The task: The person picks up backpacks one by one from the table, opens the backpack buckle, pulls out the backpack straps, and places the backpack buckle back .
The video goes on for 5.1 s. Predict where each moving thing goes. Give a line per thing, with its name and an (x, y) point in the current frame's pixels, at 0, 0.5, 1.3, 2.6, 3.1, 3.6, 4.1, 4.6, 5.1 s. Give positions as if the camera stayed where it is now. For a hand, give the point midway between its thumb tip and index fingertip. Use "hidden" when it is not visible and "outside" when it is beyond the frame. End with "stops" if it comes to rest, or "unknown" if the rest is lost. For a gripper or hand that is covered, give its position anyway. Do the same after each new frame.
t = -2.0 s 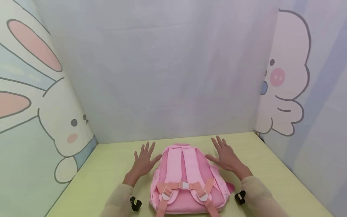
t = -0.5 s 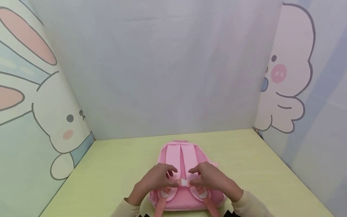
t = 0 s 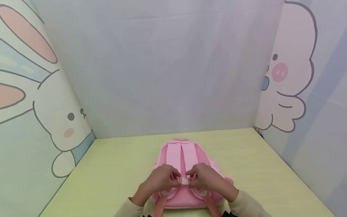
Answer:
left hand: (180, 185) (180, 184) (180, 184) (180, 184) (177, 182) stops
right hand: (188, 184) (185, 186) (187, 187) (190, 185) (198, 182) (200, 184) (196, 185) (194, 185) (186, 182)

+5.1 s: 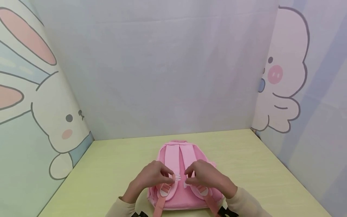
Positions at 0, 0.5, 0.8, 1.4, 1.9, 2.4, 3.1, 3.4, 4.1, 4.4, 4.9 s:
left hand: (174, 183) (174, 182) (174, 181) (173, 182) (165, 182) (161, 182) (164, 180) (166, 179) (171, 178) stops
right hand: (185, 183) (177, 181) (176, 182) (177, 182) (178, 182) (178, 181) (176, 179) stops

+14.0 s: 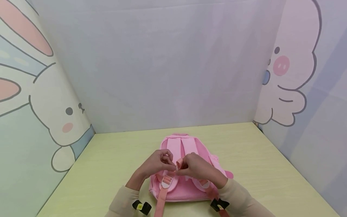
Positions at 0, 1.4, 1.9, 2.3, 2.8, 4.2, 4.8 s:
right hand: (178, 177) (182, 175) (182, 176) (182, 176) (183, 175) stops

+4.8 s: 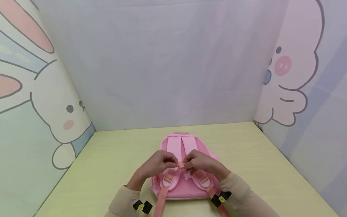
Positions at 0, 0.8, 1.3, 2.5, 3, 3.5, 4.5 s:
left hand: (177, 168) (176, 166) (177, 170) (173, 160) (174, 157) (179, 165) (171, 165)
right hand: (183, 171) (181, 172) (183, 170) (182, 171) (183, 169) (185, 167) (192, 161)

